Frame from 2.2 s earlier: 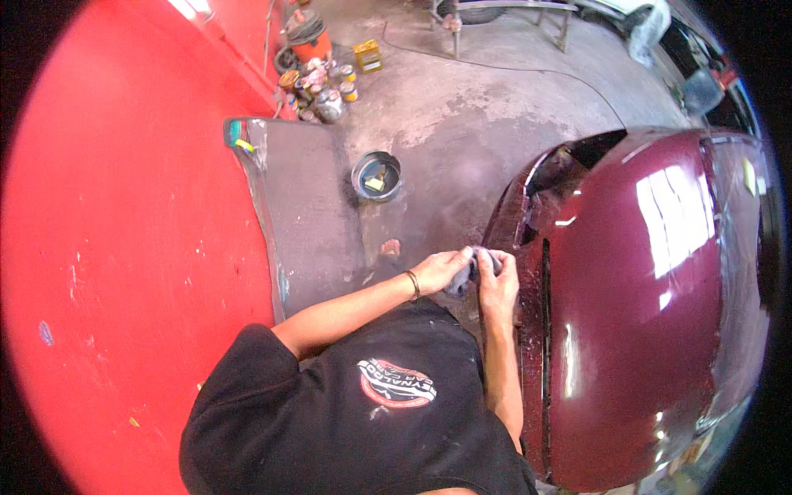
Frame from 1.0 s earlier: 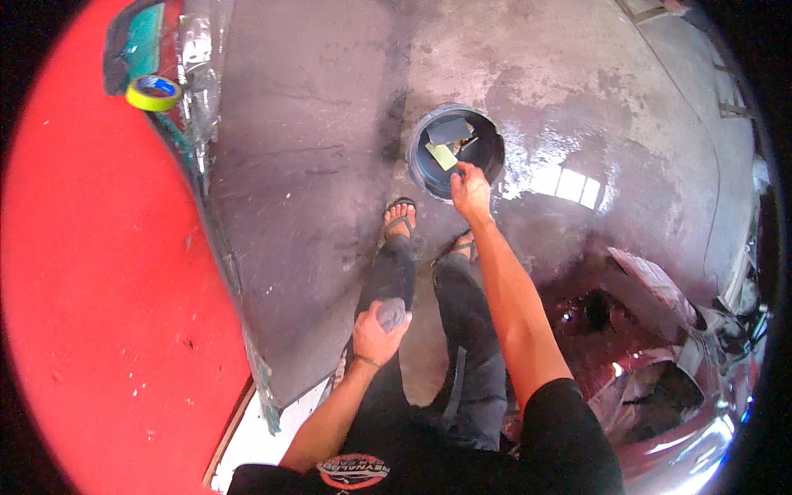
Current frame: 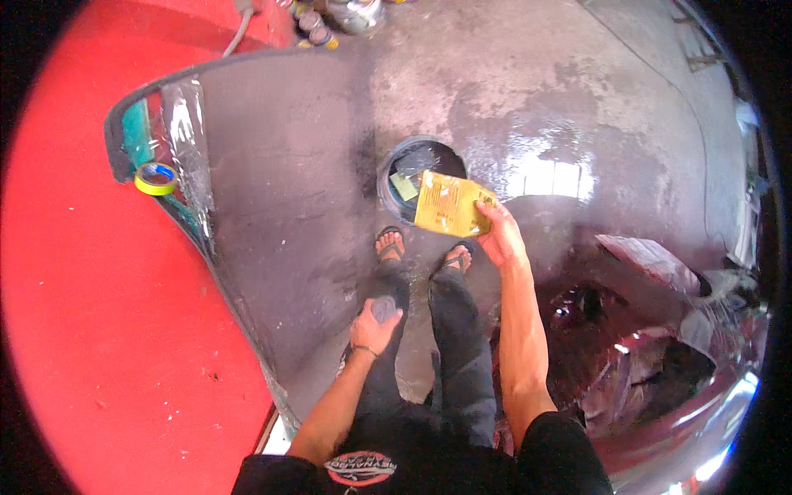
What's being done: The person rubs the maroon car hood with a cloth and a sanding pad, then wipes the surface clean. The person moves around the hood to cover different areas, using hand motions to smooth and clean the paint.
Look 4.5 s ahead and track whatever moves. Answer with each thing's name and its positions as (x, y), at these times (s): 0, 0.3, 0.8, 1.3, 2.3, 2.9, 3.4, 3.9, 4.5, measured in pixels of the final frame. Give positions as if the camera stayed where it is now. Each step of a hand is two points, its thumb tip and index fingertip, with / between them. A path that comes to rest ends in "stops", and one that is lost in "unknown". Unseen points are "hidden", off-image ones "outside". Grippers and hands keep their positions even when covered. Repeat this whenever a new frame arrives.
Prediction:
grey cloth: (384, 309) (399, 265) (532, 383) (563, 451) (573, 491) (648, 438) (672, 415) stops
yellow-backed dark sandpaper: (452, 205) (483, 311) (579, 443) (571, 480) outside outside (645, 452) (652, 452) (654, 447)
left hand: (400, 310)/(379, 303) (383, 226)/(437, 233) (527, 424)/(555, 382) (555, 464)/(572, 443) outside/(569, 489) (638, 447)/(648, 437) (668, 413)/(682, 412) stops
right hand: (481, 207)/(475, 192) (532, 299)/(516, 261) (648, 438)/(620, 407) (575, 487)/(589, 465) outside/(561, 492) (577, 494)/(582, 482) (640, 443)/(649, 449) (647, 449)/(654, 449) (648, 445)/(656, 445)

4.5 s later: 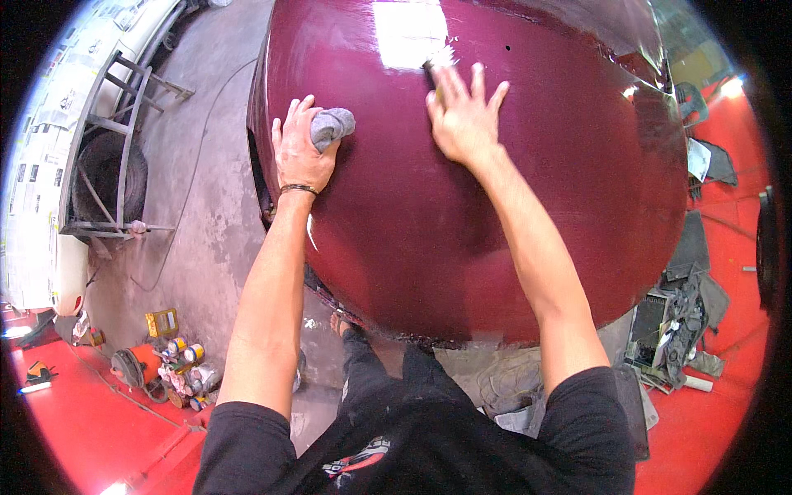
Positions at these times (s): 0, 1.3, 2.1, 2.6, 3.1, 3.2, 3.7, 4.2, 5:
yellow-backed dark sandpaper: (433, 77) (449, 86) (443, 78) (434, 84) (424, 78) (461, 53) (468, 48) (445, 68) (448, 43)
right hand: (438, 92)/(447, 61) (449, 105)/(453, 73) (445, 97)/(451, 66) (438, 103)/(443, 71) (433, 96)/(438, 64) (456, 73)/(465, 47) (464, 69)/(474, 43) (445, 86)/(456, 56) (441, 54)/(443, 29)

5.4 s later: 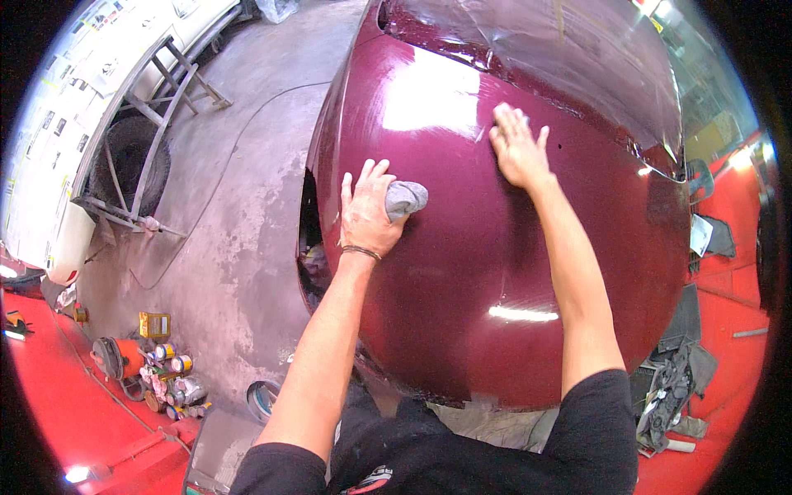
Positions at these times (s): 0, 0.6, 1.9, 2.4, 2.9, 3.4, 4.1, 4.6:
grey cloth: (405, 199) (409, 200) (406, 196) (395, 195) (391, 192) (381, 195) (390, 197) (397, 198)
yellow-backed dark sandpaper: (502, 124) (487, 121) (513, 134) (513, 134) (523, 138) (504, 153) (512, 146) (509, 137)
right hand: (487, 137)/(493, 113) (477, 129)/(485, 106) (501, 145)/(510, 123) (497, 148)/(507, 127) (505, 149)/(517, 128) (490, 166)/(501, 141) (491, 164)/(500, 137) (502, 152)/(508, 128)

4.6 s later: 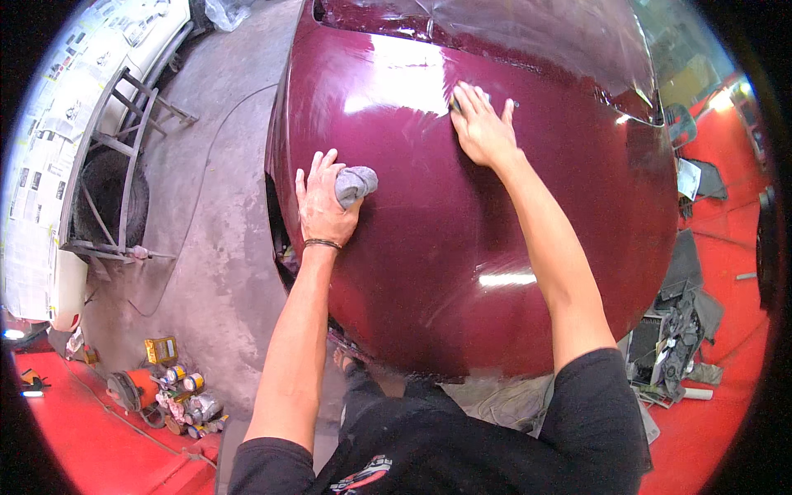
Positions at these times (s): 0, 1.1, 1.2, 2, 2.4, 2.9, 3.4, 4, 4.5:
grey cloth: (355, 184) (373, 180) (365, 181) (376, 183) (378, 186) (375, 185) (367, 183) (340, 184) (329, 187)
yellow-backed dark sandpaper: (463, 103) (469, 91) (443, 127) (423, 85) (413, 69) (450, 75) (465, 82) (423, 129) (412, 147)
left hand: (357, 193)/(342, 165) (371, 192)/(353, 164) (367, 192)/(349, 165) (371, 196)/(354, 165) (375, 198)/(357, 166) (371, 198)/(356, 167) (365, 194)/(350, 165) (345, 190)/(328, 166) (343, 192)/(327, 167)
right hand: (457, 119)/(460, 93) (454, 117)/(462, 91) (441, 142)/(446, 112) (408, 104)/(416, 78) (403, 86)/(409, 61) (434, 91)/(443, 68) (450, 106)/(459, 81) (416, 144)/(421, 115) (417, 167)/(417, 137)

